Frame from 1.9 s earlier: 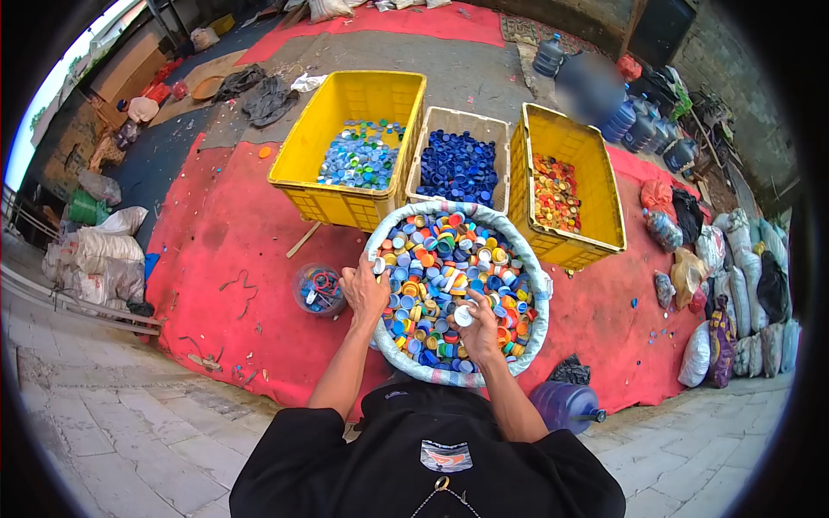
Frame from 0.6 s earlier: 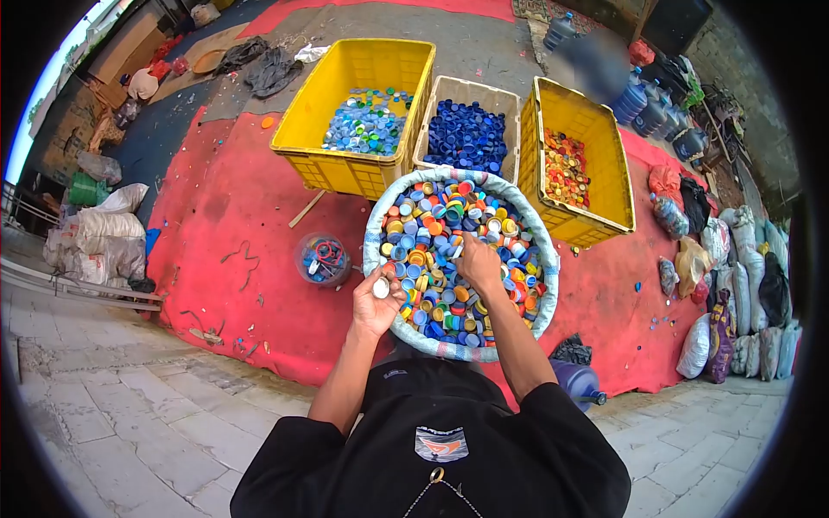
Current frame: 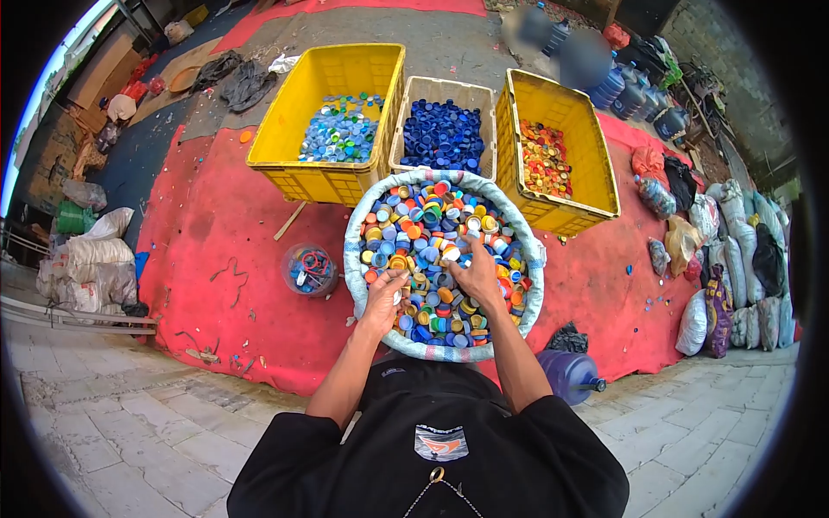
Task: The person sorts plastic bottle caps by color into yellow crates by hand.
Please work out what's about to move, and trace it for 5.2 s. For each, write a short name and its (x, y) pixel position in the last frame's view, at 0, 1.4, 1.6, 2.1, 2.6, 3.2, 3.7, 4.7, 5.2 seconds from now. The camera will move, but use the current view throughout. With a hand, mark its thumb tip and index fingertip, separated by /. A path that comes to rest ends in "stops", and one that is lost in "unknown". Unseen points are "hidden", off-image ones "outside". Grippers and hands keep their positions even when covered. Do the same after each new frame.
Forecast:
white bottle caps: (452, 255) (486, 311) (479, 301) (418, 271) (334, 114) hidden hidden hidden hidden
white bottle caps: (396, 297) (443, 243) (432, 248) (370, 260) (303, 118) hidden hidden hidden hidden
yellow bottle caps: hidden hidden hidden hidden hidden hidden hidden (436, 284) (392, 306)
left hand: (405, 274)/(405, 273) (444, 251)/(444, 234) (436, 254)/(440, 242) (363, 266)/(373, 239) (303, 135)/(317, 134) (378, 247)/(373, 235) (407, 256)/(405, 239) (452, 291)/(440, 281) (383, 284)/(394, 288)
right hand: (450, 261)/(463, 237) (495, 312)/(484, 292) (491, 315)/(477, 278) (425, 294)/(412, 252) (356, 133)/(373, 128) (456, 289)/(460, 277) (482, 309)/(485, 297) (495, 302)/(501, 284) (488, 282)/(478, 255)

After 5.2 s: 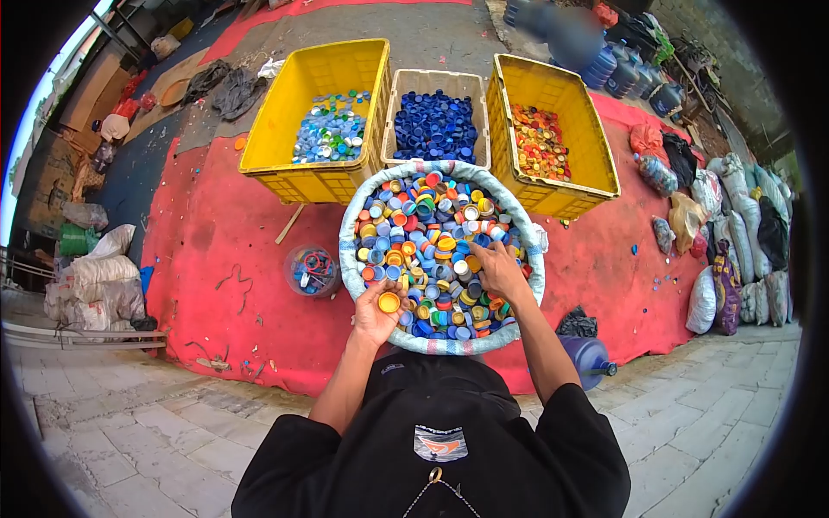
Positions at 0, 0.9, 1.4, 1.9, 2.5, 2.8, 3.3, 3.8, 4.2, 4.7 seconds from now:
yellow bottle caps: (389, 302) (431, 261) (450, 242) (399, 267) (387, 296) (391, 295) (422, 298) (472, 279) (545, 236) hidden
yellow bottle caps: (473, 263) (505, 312) (502, 314) (481, 288) (455, 258) (445, 247) (454, 290) (515, 285) (578, 265) hidden
left hand: (379, 280)/(389, 283) (456, 244)/(435, 230) (458, 242)/(442, 235) (396, 248)/(412, 245) (380, 274)/(398, 277) (385, 273)/(405, 272) (425, 275)/(446, 276) (467, 252)/(493, 258) (541, 214)/(552, 220) (486, 144)/(496, 157)
right hand: (486, 272)/(474, 245) (522, 307)/(509, 290) (513, 311)/(505, 291) (453, 266)/(457, 254) (442, 255)/(447, 247) (448, 248)/(455, 249) (457, 280)/(452, 270) (534, 285)/(519, 259) (579, 273)/(576, 251) (587, 209)/(591, 200)

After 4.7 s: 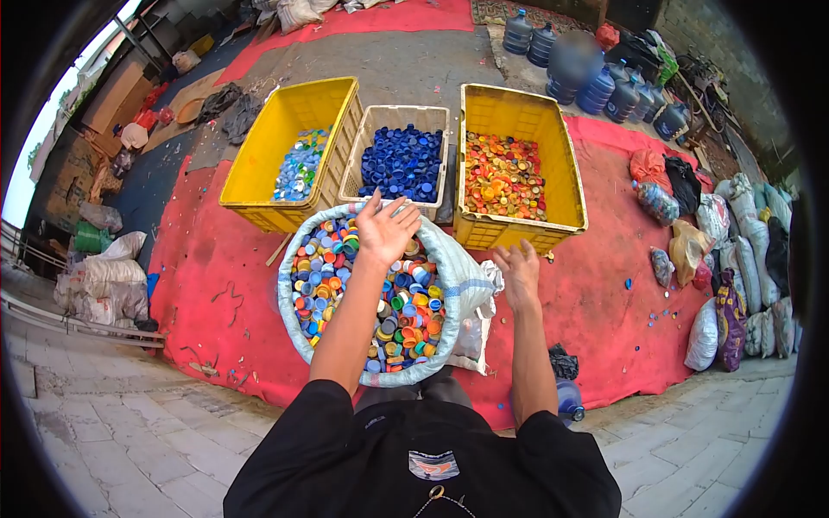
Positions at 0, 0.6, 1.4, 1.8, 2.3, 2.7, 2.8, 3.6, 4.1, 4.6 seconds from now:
white bottle caps: hidden hidden hidden (411, 355) (414, 341) (406, 292) (407, 296) (415, 336) (413, 339) (410, 342)
white bottle caps: hidden (374, 306) (374, 306) (374, 306) (354, 298) (304, 340) (306, 347) (344, 284) (363, 281) (350, 290)
left hand: (375, 192)/(405, 200) (331, 309)/(336, 304) (358, 328)/(352, 310) (371, 316)/(373, 286) (358, 305)/(356, 287) (293, 321)/(300, 326) (293, 325)/(301, 330) (351, 286)/(348, 280) (362, 283)/(358, 276) (351, 289)/(351, 284)
right hand: (507, 250)/(524, 239) (428, 312)/(435, 289) (418, 315)/(433, 296) (426, 354)/(414, 340) (408, 326)/(410, 322) (398, 298)/(408, 286) (397, 299)/(406, 286) (410, 324)/(411, 325) (399, 331)/(407, 336) (418, 349)/(408, 325)

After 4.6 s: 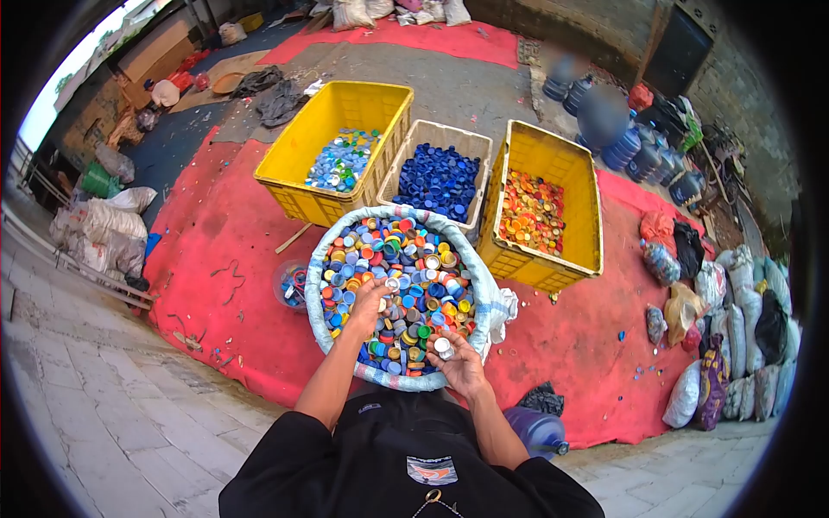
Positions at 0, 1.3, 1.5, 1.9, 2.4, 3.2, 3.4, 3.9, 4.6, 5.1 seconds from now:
white bottle caps: hidden hidden hidden hidden hidden (354, 302) (330, 314) (331, 320) (423, 270) (432, 261)
white bottle caps: hidden hidden hidden hidden hidden hidden hidden hidden (440, 344) (442, 362)
left hand: (391, 287)/(390, 283) (337, 265)/(334, 259) (355, 295)/(352, 281) (366, 297)/(360, 288) (374, 298)/(365, 290) (347, 298)/(349, 293) (328, 299)/(331, 302) (333, 297)/(336, 302) (425, 275)/(420, 267) (437, 270)/(429, 261)
right hand: (451, 354)/(442, 331) (400, 292)/(407, 280) (400, 325)/(405, 311) (409, 345)/(413, 332) (417, 353)/(420, 340) (449, 300)/(456, 288) (448, 282)/(452, 277) (447, 287)/(451, 276) (456, 331)/(448, 324) (456, 344)/(448, 338)

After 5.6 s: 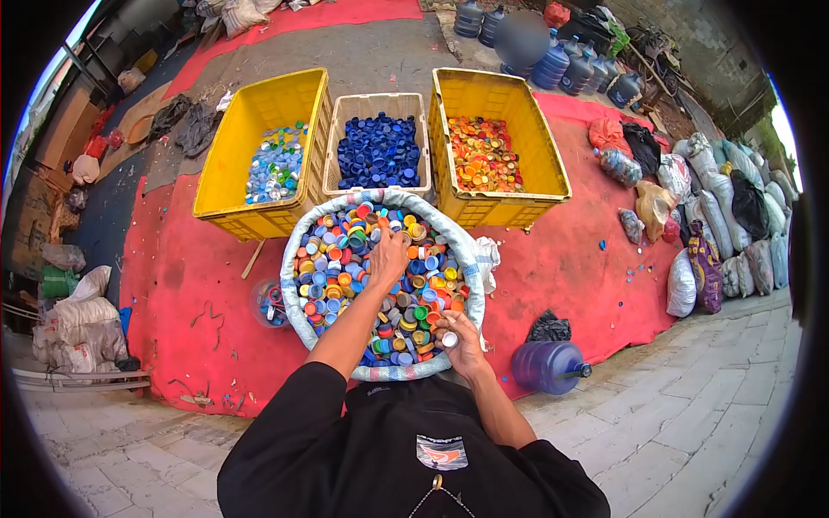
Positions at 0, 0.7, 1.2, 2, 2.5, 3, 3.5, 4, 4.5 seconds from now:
white bottle caps: (406, 240) (411, 241) (417, 240) (376, 282) (339, 336) (355, 320) (385, 316) (354, 330) (249, 201)
white bottle caps: (449, 339) (447, 338) (445, 337) (435, 292) (424, 300) (413, 308) (401, 317) (402, 328) (275, 199)
left hand: (406, 245)/(402, 241) (413, 248)/(403, 238) (419, 242)/(409, 235) (376, 274)/(377, 267) (330, 320)/(340, 317) (352, 300)/(361, 301) (380, 307)/(390, 312) (350, 320)/(358, 309) (214, 207)/(253, 195)
right hand: (451, 318)/(444, 312) (445, 318)/(441, 313) (444, 318)/(441, 313) (425, 270)/(426, 267) (386, 226)/(402, 218) (378, 284)/(385, 254) (392, 326)/(394, 295) (405, 314)/(393, 304) (304, 196)/(294, 191)

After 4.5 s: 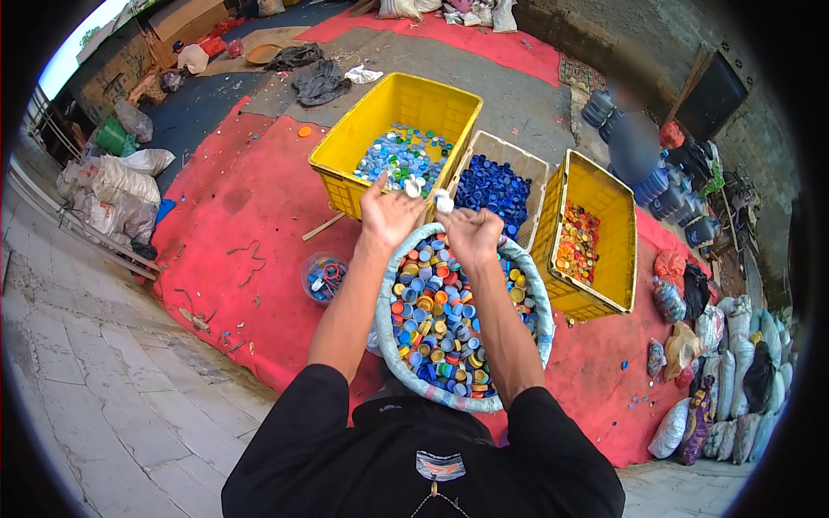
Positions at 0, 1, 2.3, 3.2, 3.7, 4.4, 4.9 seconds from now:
white bottle cap: hidden hidden (474, 334) (523, 366) (519, 366) (512, 361) (504, 361)
left hand: (382, 174)/(413, 184) (424, 343)/(418, 336) (423, 346)/(416, 339) (457, 367)/(478, 348) (463, 369)/(480, 352) (443, 334)/(450, 328) (452, 352)/(441, 324)
right hand: (473, 215)/(462, 205) (455, 375)/(461, 350) (474, 334)/(474, 321) (534, 367)/(527, 362) (531, 367)/(522, 361) (523, 358)/(512, 354) (512, 344)/(504, 346)

